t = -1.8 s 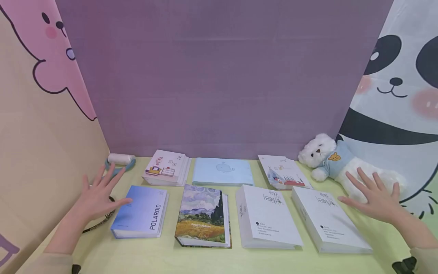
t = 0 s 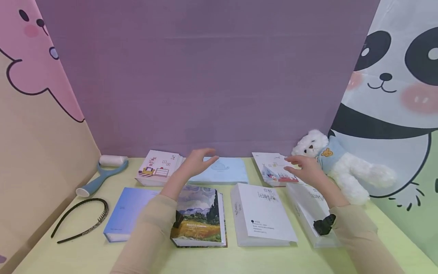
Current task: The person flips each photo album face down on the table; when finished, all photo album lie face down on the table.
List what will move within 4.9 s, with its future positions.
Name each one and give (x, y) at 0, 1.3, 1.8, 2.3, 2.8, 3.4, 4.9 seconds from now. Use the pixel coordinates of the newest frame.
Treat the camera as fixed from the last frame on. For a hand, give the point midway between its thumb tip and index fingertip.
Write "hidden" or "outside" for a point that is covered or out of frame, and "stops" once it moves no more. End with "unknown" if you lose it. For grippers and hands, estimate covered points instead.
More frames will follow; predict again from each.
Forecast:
white photo album with winter scene cover: (275, 168) (275, 168) (277, 167) (276, 167) (276, 167) (271, 162) (267, 152)
left hand: (226, 154) (267, 172) (269, 176) (268, 175) (269, 172) (267, 172) (271, 160)
right hand: (291, 163) (277, 173) (276, 177) (278, 178) (278, 177) (275, 172) (280, 155)

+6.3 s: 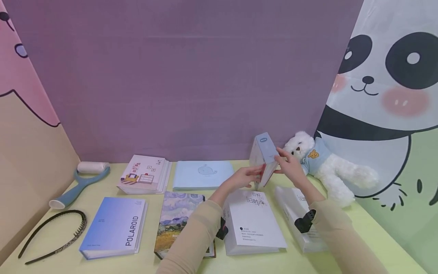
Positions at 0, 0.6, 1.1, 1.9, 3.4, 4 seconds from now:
white photo album with winter scene cover: (264, 158) (265, 161) (265, 165) (266, 170) (262, 172) (262, 172)
left hand: (269, 169) (267, 173) (263, 179) (262, 185) (262, 182) (261, 177)
right hand: (282, 151) (275, 159) (285, 162) (291, 173) (286, 181) (286, 178)

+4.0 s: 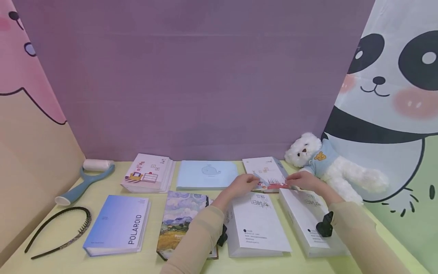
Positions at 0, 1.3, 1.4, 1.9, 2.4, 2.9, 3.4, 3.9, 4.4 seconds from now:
left hand: (266, 179) (210, 160) (206, 159) (191, 167) (187, 175) (187, 177) (187, 178) (190, 176) (185, 182)
right hand: (291, 180) (234, 166) (230, 165) (219, 166) (216, 175) (209, 172) (201, 177) (200, 182) (201, 184)

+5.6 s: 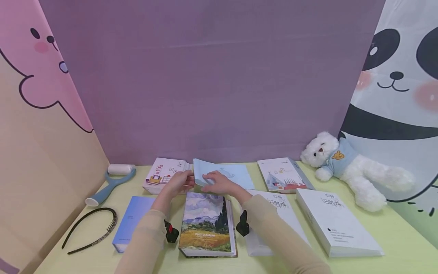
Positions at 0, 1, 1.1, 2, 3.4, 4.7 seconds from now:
light blue whale photo album: (223, 175) (221, 172) (221, 172) (222, 168) (219, 163) (223, 175)
left hand: (205, 173) (207, 161) (208, 161) (219, 167) (217, 175) (213, 177)
right hand: (211, 180) (212, 170) (212, 168) (226, 147) (241, 148) (257, 169)

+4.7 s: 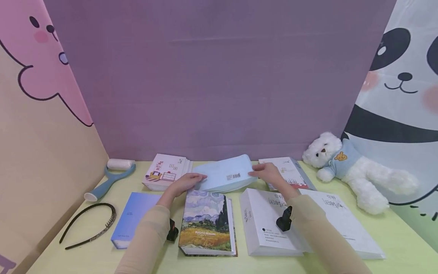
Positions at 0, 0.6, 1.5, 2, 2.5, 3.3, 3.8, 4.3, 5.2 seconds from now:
left hand: (214, 175) (215, 176) (212, 176) (210, 182) (211, 180) (210, 180) (209, 178) (201, 169) (159, 162)
right hand: (258, 169) (260, 177) (258, 178) (257, 179) (257, 179) (256, 180) (256, 177) (243, 168) (197, 170)

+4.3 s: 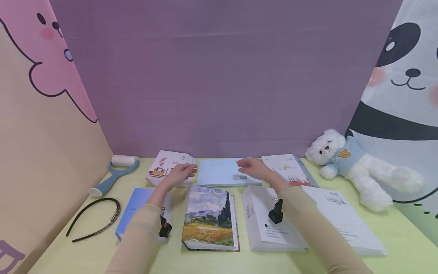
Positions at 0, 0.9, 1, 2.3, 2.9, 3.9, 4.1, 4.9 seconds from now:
pink-white photo album with cartoon desk cover: (170, 167) (170, 167) (170, 167) (171, 168) (170, 167) (166, 159) (167, 158) (169, 157)
left hand: (204, 165) (163, 159) (160, 159) (160, 179) (160, 175) (159, 160) (161, 159) (168, 161)
right hand: (245, 165) (200, 167) (197, 168) (185, 181) (184, 181) (174, 170) (174, 168) (175, 160)

